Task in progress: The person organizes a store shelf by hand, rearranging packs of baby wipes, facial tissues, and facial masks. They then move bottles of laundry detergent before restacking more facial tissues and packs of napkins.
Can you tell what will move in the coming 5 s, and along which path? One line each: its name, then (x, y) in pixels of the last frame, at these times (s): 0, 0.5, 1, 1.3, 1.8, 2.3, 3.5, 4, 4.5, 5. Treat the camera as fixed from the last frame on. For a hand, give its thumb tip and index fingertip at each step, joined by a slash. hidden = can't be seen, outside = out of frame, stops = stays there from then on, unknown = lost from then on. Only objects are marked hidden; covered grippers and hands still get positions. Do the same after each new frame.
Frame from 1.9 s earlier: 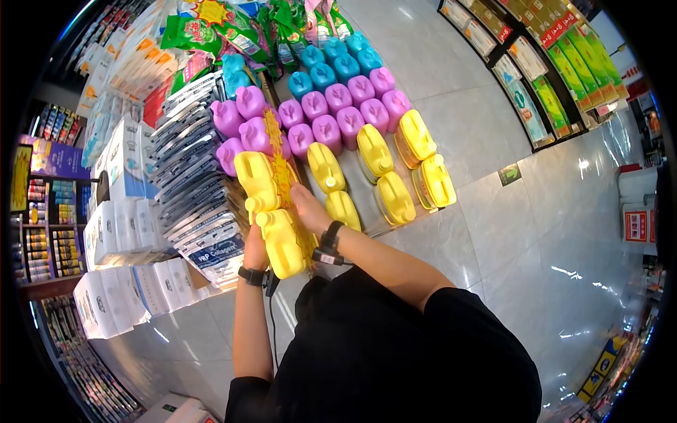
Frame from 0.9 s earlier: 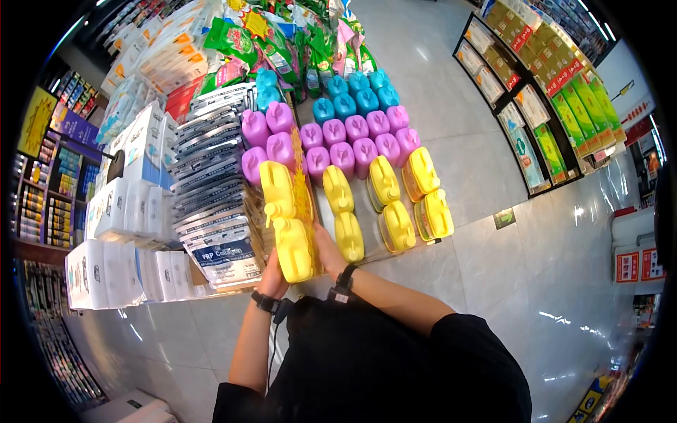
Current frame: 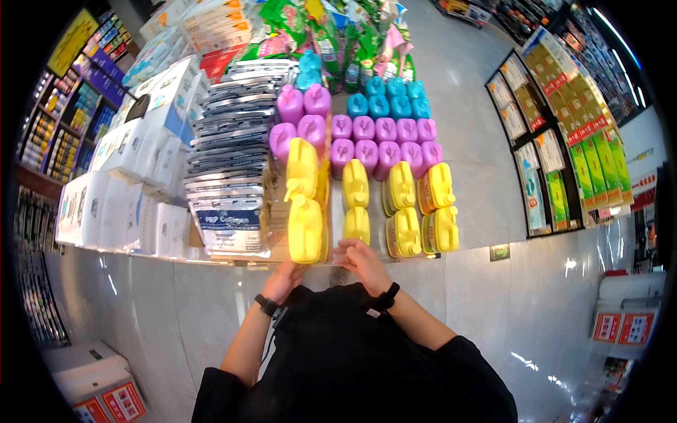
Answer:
white and blue tissue pack with elephant print: (76, 209) (76, 209) (76, 209) (76, 209) (76, 209) (78, 214) (79, 218) (93, 206) stops
left hand: (292, 256)/(304, 252) (286, 265)/(292, 256) (211, 301)/(217, 291) (171, 319)/(173, 308) (125, 293)/(117, 278) (78, 243)/(73, 228) (83, 243)/(82, 230) (102, 247)/(101, 235) (104, 243)/(107, 236) (107, 245)/(107, 231)
right hand: (348, 247)/(339, 245) (291, 302)/(310, 301) (225, 307)/(236, 317) (178, 299)/(178, 295) (125, 277)/(138, 237) (100, 248)/(114, 210) (114, 248)/(125, 227) (135, 245)/(144, 229) (134, 248)/(145, 234) (143, 249)/(150, 233)

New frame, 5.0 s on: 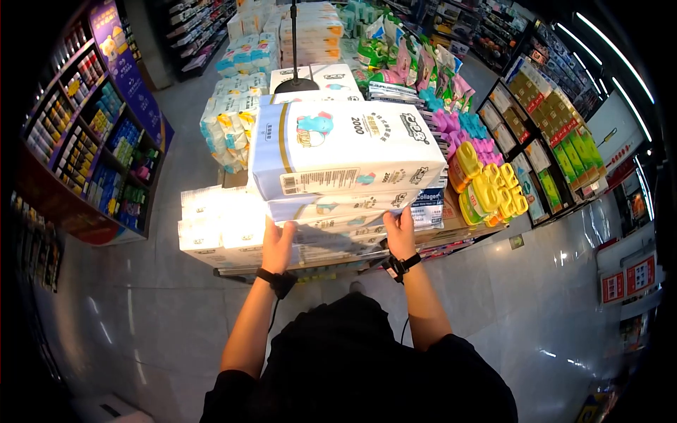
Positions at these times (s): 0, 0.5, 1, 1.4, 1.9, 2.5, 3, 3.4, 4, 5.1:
left hand: (291, 224)/(284, 206) (282, 217)/(245, 184) (289, 205)/(270, 174) (286, 227)/(265, 195) (265, 202)/(265, 181) (271, 226)/(260, 208) (281, 253)/(276, 241) (242, 300)/(249, 299) (190, 360)/(192, 355) (117, 223)/(122, 230)
right hand: (384, 214)/(393, 196) (410, 205)/(439, 181) (396, 195)/(429, 172) (393, 215)/(415, 192) (434, 184)/(419, 167) (393, 217)/(388, 200) (383, 238)/(389, 230) (348, 267)/(357, 272) (187, 352)/(201, 362) (121, 234)/(120, 244)

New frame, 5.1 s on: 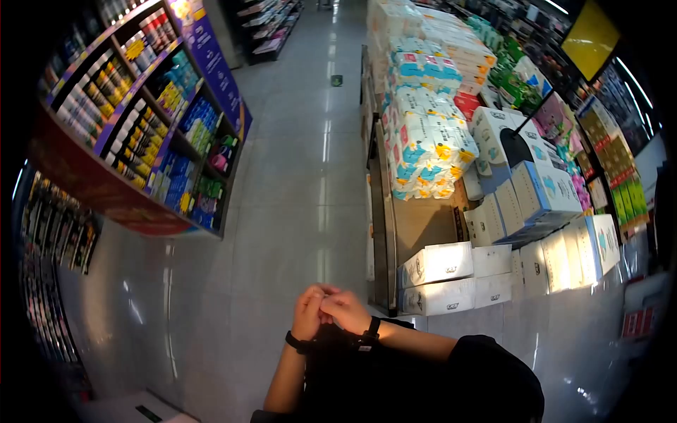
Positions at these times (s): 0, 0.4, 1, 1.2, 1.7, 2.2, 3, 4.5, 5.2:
left hand: (317, 289)/(327, 299) (259, 229)/(278, 242) (261, 150)/(277, 165) (250, 120)/(270, 128) (305, 88)/(317, 96) (372, 53)/(381, 55) (402, 61)/(415, 57) (438, 72)/(455, 79) (450, 75)/(461, 78)
right hand: (320, 303)/(319, 316) (264, 252)/(257, 254) (256, 173)/(252, 170) (255, 135)/(252, 125) (316, 95)/(320, 86) (402, 69)/(423, 68) (396, 67)/(421, 70) (429, 131)/(448, 154) (433, 137)/(447, 153)

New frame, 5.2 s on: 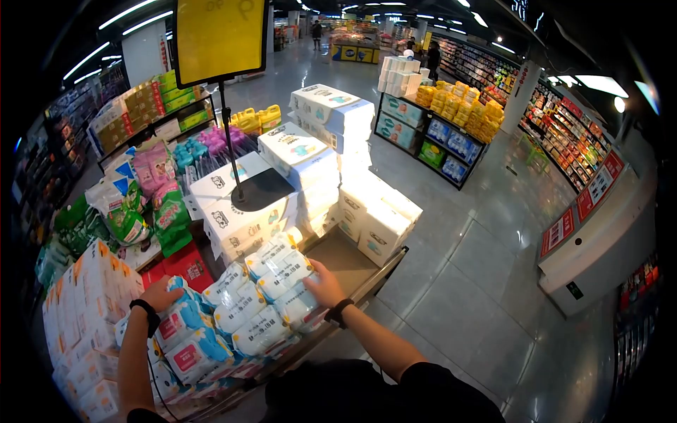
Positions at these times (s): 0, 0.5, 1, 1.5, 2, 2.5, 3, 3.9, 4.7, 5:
left hand: (181, 293)/(171, 280) (182, 294)/(173, 282) (181, 303)/(169, 279) (207, 374)/(180, 346) (190, 410)/(163, 391) outside/(166, 421) outside unknown
right hand: (303, 279)/(308, 260) (306, 279)/(310, 264) (307, 279)/(310, 264) (309, 281)/(306, 261) (205, 364)/(183, 348) (191, 390)/(169, 371) (133, 422)/(112, 391) (112, 420)/(87, 393) (104, 422)/(81, 398) (109, 421)/(85, 395)

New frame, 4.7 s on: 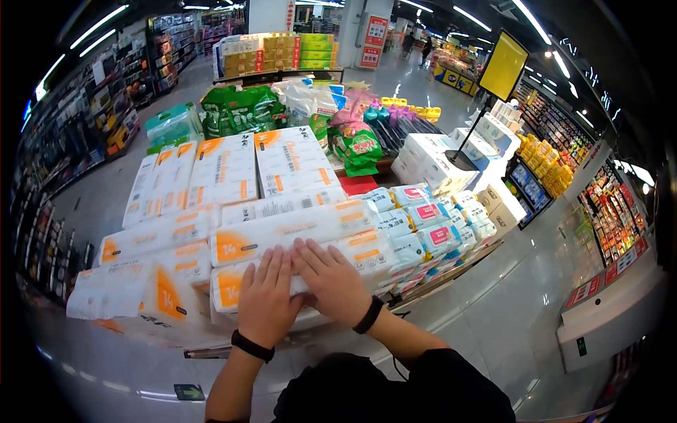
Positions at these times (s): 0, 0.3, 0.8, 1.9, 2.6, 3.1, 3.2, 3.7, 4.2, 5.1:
left hand: (301, 297)/(286, 255) (291, 298)/(274, 255) (270, 299)/(264, 276) (264, 331)/(252, 309) (223, 414)/(223, 413) outside outside (113, 398)/(115, 397) (93, 335)/(95, 336) (101, 242)/(103, 243)
right hand: (305, 296)/(295, 252) (326, 292)/(323, 246) (354, 280)/(349, 257) (353, 289)/(353, 263) (345, 350)/(341, 343) outside outside (105, 396)/(106, 398) (89, 332)/(93, 335) (102, 245)/(105, 244)

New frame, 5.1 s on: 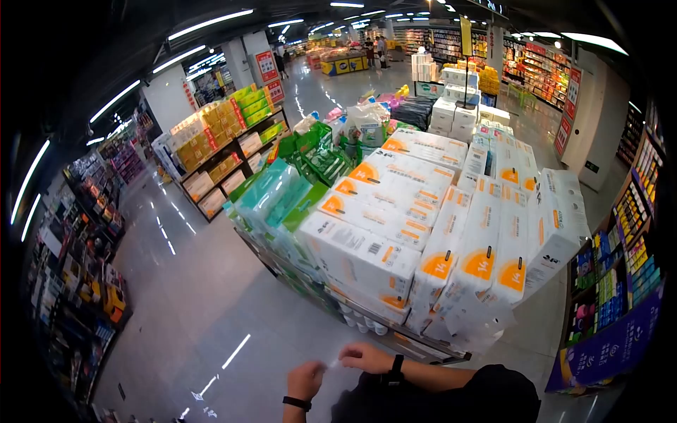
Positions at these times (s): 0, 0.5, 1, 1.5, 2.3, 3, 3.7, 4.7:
left hand: (321, 370)/(323, 368) (306, 305)/(308, 300) (332, 253)/(343, 231) (331, 246)/(343, 228) (326, 245)/(337, 227) (310, 250)/(318, 226) (308, 249)/(315, 238) (305, 242)/(312, 231)
right hand: (340, 364)/(337, 361) (320, 292)/(314, 281) (362, 266)/(371, 244) (338, 247)/(348, 230) (339, 253)/(344, 231) (383, 280)/(398, 267) (380, 281)/(401, 271) (367, 274)/(382, 255)

